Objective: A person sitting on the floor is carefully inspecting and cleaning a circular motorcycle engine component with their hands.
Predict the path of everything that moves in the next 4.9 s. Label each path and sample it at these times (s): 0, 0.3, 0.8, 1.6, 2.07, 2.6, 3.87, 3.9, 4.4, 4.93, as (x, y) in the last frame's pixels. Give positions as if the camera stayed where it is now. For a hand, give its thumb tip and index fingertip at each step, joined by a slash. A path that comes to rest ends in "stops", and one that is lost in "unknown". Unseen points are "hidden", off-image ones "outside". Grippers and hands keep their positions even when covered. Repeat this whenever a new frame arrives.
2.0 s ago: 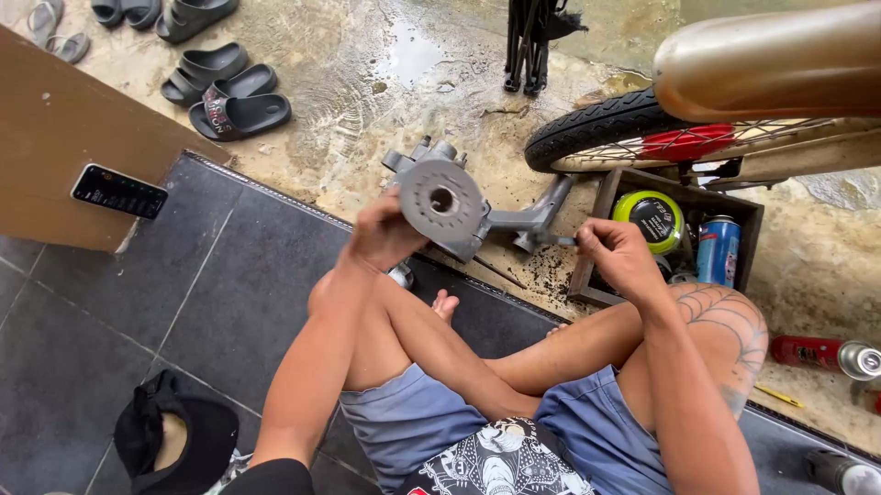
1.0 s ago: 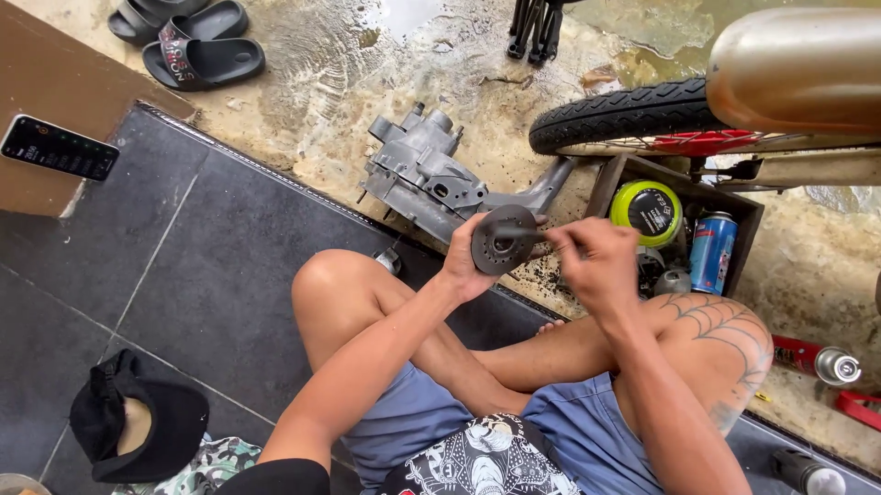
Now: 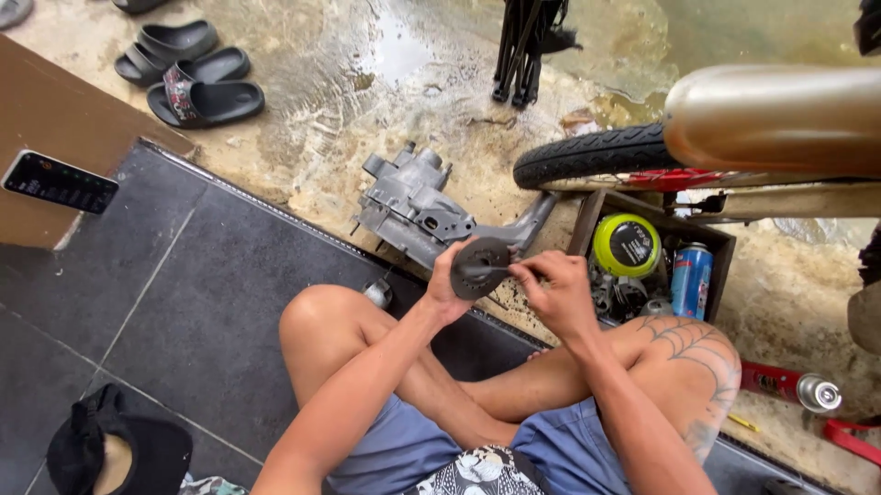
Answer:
small dark cleaning brush: (501, 269) (506, 266) (493, 282) (520, 254) (514, 274) (522, 266) (518, 251) (517, 250) (496, 285) (513, 275)
left hand: (473, 235)/(481, 243) (472, 236)/(480, 240) (471, 244)/(480, 246) (477, 245)/(482, 251) (475, 250)/(479, 258) (476, 252)/(480, 262) (471, 248)/(474, 254) (470, 248)/(474, 254) (466, 252)/(470, 258) (453, 236)/(470, 247)
right hand: (508, 267)/(515, 276) (511, 261)/(514, 273) (505, 276)/(508, 288) (532, 248)/(535, 261) (504, 270)/(521, 280) (514, 263)/(533, 279) (516, 256)/(531, 280) (519, 253)/(532, 278) (494, 283)/(509, 298) (519, 274)/(542, 291)

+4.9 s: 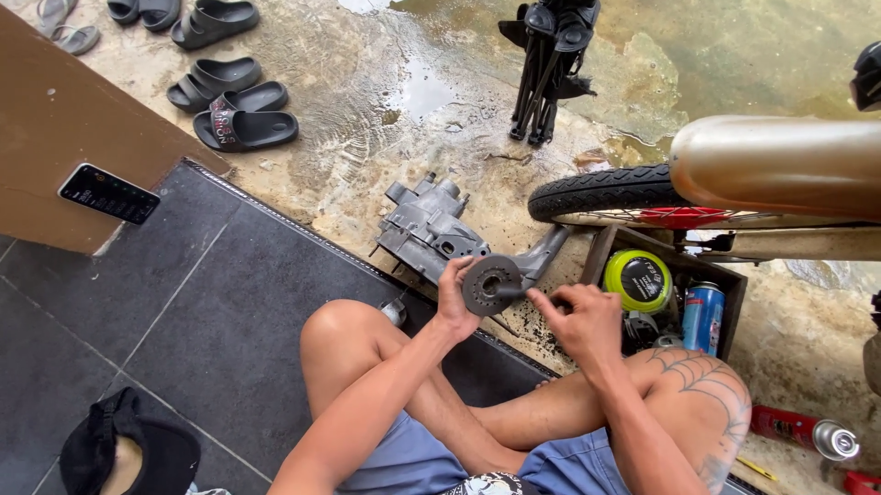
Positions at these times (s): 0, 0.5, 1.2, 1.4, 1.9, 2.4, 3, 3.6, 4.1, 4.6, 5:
small dark cleaning brush: (524, 294) (513, 299) (508, 307) (505, 314) (518, 299) (511, 306) (501, 307) (522, 292) (517, 291) (521, 291) (524, 294)
left hand: (470, 254)/(486, 265) (460, 250)/(481, 257) (454, 248)/(478, 259) (459, 249)/(488, 261) (457, 249)/(488, 259) (453, 243)/(480, 254) (473, 246)/(490, 258) (463, 245)/(501, 251) (467, 245)/(501, 250) (471, 243)/(500, 246) (474, 241)/(502, 245)
right hand: (530, 293)/(552, 311) (517, 295)/(538, 311) (511, 300)/(531, 314) (514, 305)/(533, 318) (523, 296)/(541, 307) (518, 302)/(537, 318) (505, 308)/(518, 321) (529, 293)/(544, 315) (524, 290)/(538, 318) (527, 292)/(543, 321) (528, 295)/(548, 328)

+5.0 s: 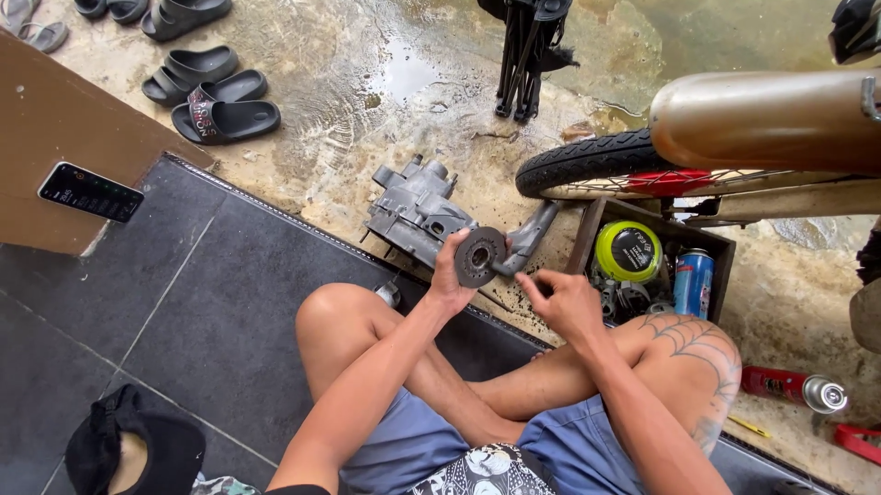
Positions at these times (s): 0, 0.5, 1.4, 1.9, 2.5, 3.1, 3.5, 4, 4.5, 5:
round metal pulley disc with center hole: (479, 257) (484, 263) (487, 267) (479, 260) (494, 273) (552, 198) (501, 239) (502, 222) stops
small dark cleaning brush: (518, 275) (508, 267) (498, 286) (508, 285) (524, 273) (587, 183) (529, 225) (525, 211) (536, 201) (522, 228)
left hand: (465, 225)/(494, 228) (476, 231)/(493, 240) (481, 229)/(499, 243) (464, 228)/(491, 237) (475, 238)/(493, 252) (521, 161)/(579, 160) (487, 185)/(527, 184) (489, 182)/(520, 183) (485, 194)/(511, 197) (500, 193)/(514, 203)
right hand: (521, 276)/(543, 308) (511, 271)/(530, 299) (501, 282)/(521, 306) (510, 288)/(537, 313) (527, 269)/(538, 277) (581, 172)/(617, 180) (526, 224)/(548, 227) (524, 205)/(538, 214) (534, 197)/(544, 207) (520, 227)/(537, 230)

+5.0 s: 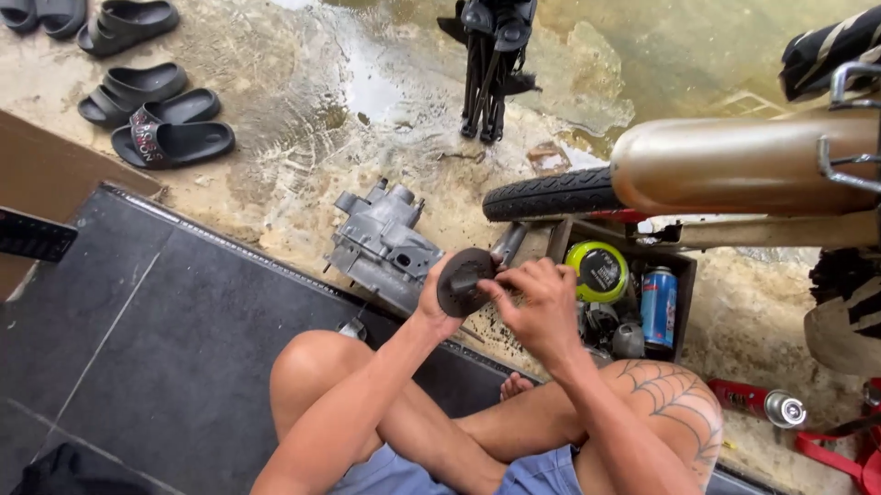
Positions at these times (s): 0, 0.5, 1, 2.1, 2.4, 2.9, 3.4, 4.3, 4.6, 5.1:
round metal pulley disc with center hole: (465, 283) (464, 297) (466, 313) (456, 295) (452, 292) (445, 286) (447, 289) (441, 284) (449, 288) (445, 279)
small dark cleaning brush: (483, 285) (490, 287) (496, 297) (473, 305) (469, 312) (468, 305) (467, 308) (471, 304) (458, 301) (468, 302)
left hand: (459, 246)/(474, 256) (460, 256)/(476, 267) (467, 284)/(476, 293) (455, 267)/(468, 268) (450, 265)/(463, 265) (441, 258)/(454, 256) (439, 261)/(453, 262) (427, 257)/(447, 251) (434, 258)/(461, 253) (430, 251)/(455, 246)
right hand: (481, 284)/(499, 285) (489, 286)/(507, 292) (496, 299)/(508, 307) (471, 305)/(477, 319) (469, 311)/(478, 324) (466, 307)/(475, 319) (464, 305)/(470, 320) (471, 298)/(481, 315) (458, 300)/(465, 314) (470, 303)/(478, 317)

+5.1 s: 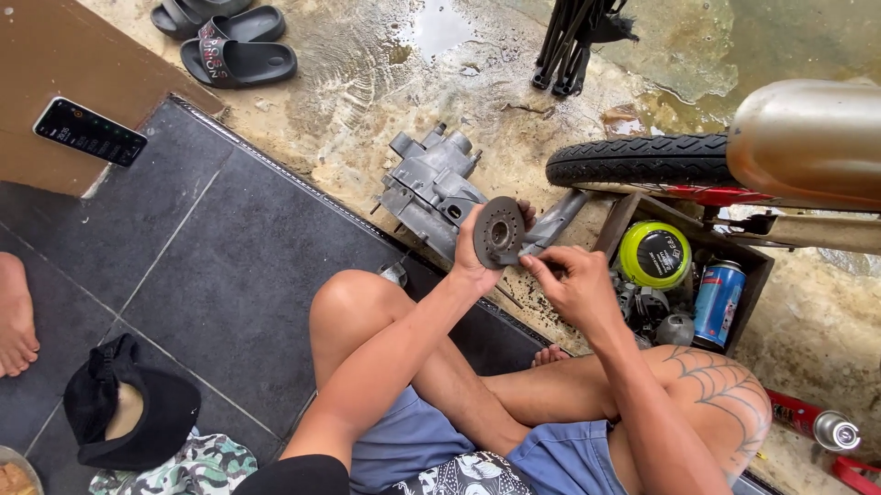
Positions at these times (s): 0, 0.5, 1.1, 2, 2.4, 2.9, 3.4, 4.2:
round metal pulley disc with center hole: (498, 232) (516, 247) (513, 246) (509, 244) (505, 241) (498, 237) (495, 237) (512, 260)
small dark cleaning brush: (524, 258) (551, 234) (545, 241) (546, 236) (519, 259) (517, 260) (531, 260) (530, 247)
left hand: (487, 201)/(515, 199) (508, 215)/(530, 216) (513, 212)/(532, 217) (506, 214)/(521, 215) (494, 210)/(522, 208) (485, 205)/(512, 202) (483, 206)/(506, 202) (504, 226)/(524, 231)
right hand: (527, 259)/(532, 276) (549, 231)/(552, 251) (542, 239)/(549, 256) (551, 231)/(550, 257) (511, 256)/(521, 275) (517, 256)/(526, 271) (530, 260)/(540, 279) (529, 243)/(530, 266)

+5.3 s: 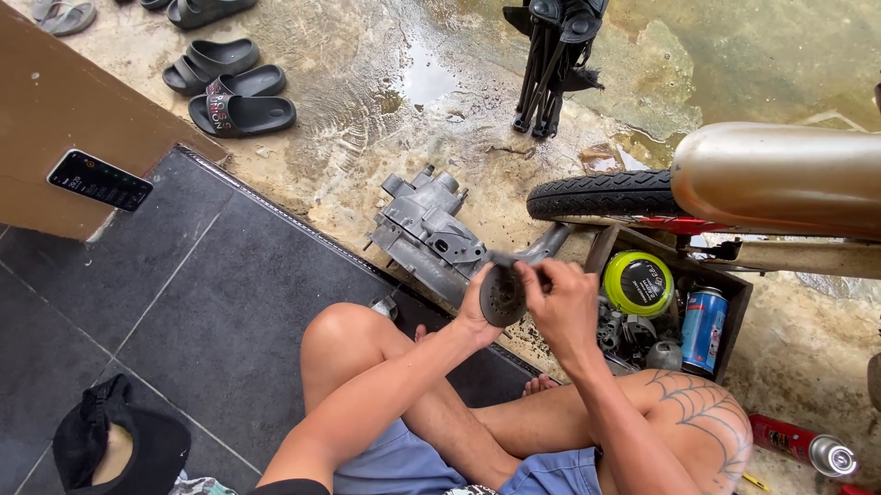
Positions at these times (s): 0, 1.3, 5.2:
round metal pulley disc with center hole: (504, 294) (493, 282) (468, 262)
left hand: (494, 266)/(511, 265) (485, 251)/(514, 250) (456, 231)/(490, 229)

